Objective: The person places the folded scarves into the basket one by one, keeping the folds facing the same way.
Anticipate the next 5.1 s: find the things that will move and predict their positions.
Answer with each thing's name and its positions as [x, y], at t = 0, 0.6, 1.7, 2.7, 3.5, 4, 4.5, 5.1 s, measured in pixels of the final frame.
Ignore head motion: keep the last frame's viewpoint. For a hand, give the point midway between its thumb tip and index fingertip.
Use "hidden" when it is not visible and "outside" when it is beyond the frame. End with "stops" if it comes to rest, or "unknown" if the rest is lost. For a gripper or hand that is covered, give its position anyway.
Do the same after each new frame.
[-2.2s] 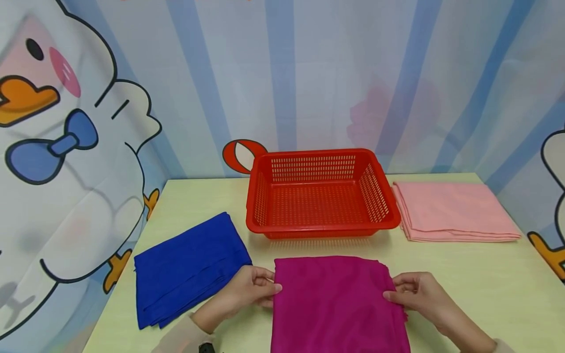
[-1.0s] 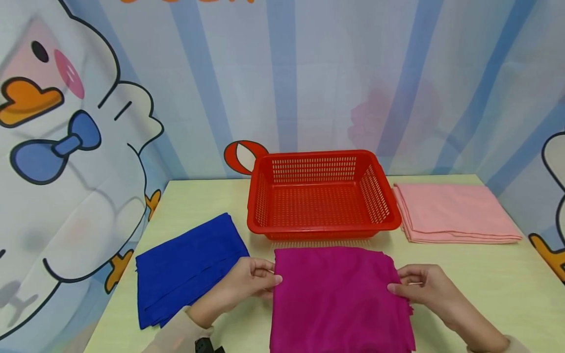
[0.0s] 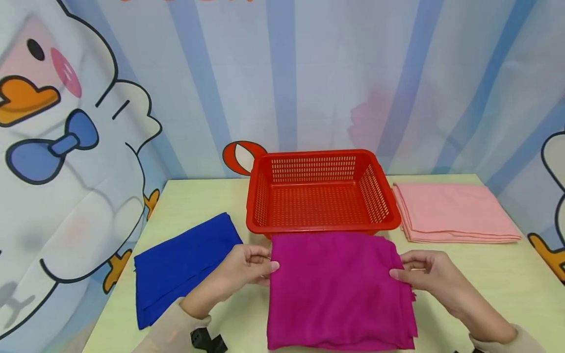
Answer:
folded magenta scarf: [339, 288] [337, 278] [333, 254] [328, 230] [324, 214] [321, 202] [321, 195] [320, 191]
left hand: [278, 257] [277, 247] [271, 224] [270, 204] [268, 191] [264, 180] [267, 176] [265, 170]
right hand: [383, 263] [381, 253] [377, 227] [370, 207] [364, 189] [359, 180] [358, 174] [357, 169]

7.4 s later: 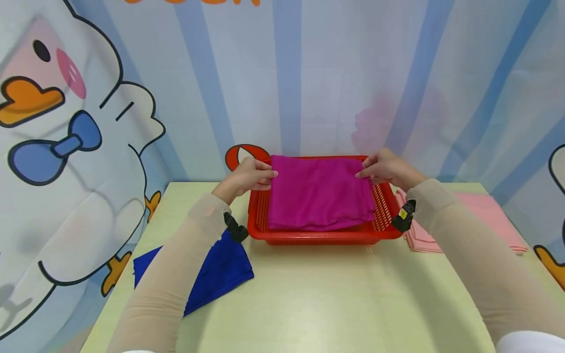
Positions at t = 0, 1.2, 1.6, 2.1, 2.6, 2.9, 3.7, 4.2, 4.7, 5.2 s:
folded magenta scarf: [320, 192] [318, 197] [318, 198] [318, 200] [317, 202] [316, 203] [317, 204] stops
left hand: [276, 172] [279, 180] [281, 181] [281, 186] [277, 184] [278, 187] [278, 189] [278, 191] [279, 192] [281, 195]
right hand: [352, 173] [350, 178] [350, 178] [347, 181] [346, 183] [345, 183] [342, 188] [343, 189] [343, 191] [343, 195]

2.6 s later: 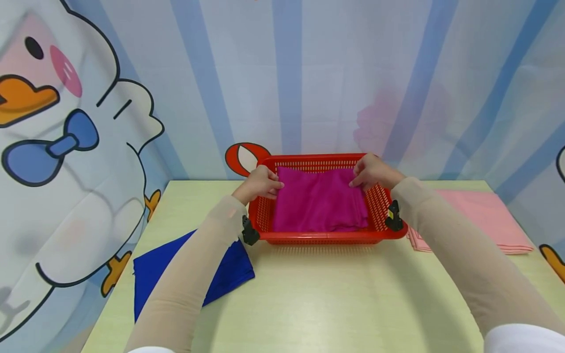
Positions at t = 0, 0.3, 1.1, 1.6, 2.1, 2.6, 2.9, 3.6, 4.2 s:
left hand: [278, 183] [279, 186] [279, 187] [279, 190] [280, 191] [282, 194] [286, 193] [286, 189] [283, 185]
right hand: [348, 181] [347, 181] [344, 186] [345, 188] [345, 190] [345, 193] [344, 194] [339, 190] [341, 189]

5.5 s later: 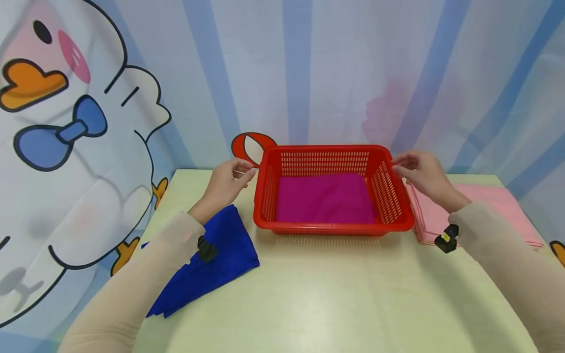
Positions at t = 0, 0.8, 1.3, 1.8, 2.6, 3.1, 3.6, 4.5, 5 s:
left hand: [256, 171] [240, 195] [248, 218] [256, 240] [257, 251] [254, 253] stops

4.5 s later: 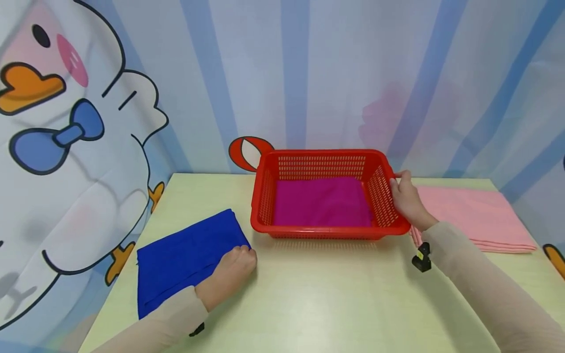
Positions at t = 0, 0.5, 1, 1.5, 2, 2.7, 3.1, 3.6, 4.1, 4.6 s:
folded blue scarf: [192, 262] [192, 262] [194, 263] [198, 266] [201, 269] [206, 274] [209, 278] [214, 280] [222, 285] [226, 286]
left hand: [249, 253] [248, 254] [249, 256] [253, 264] [254, 270] [257, 281] [260, 287] [263, 292] [273, 299] [283, 308]

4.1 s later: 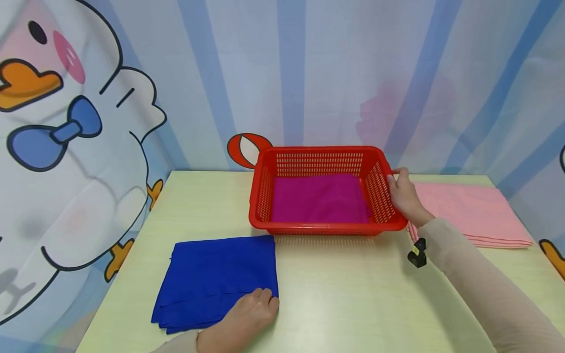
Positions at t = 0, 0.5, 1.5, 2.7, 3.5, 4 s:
folded blue scarf: [220, 280] [224, 282] [236, 288] [252, 292] [268, 296] [274, 298]
left hand: [271, 295] [281, 303] [296, 317] [309, 307] [326, 314] [334, 321]

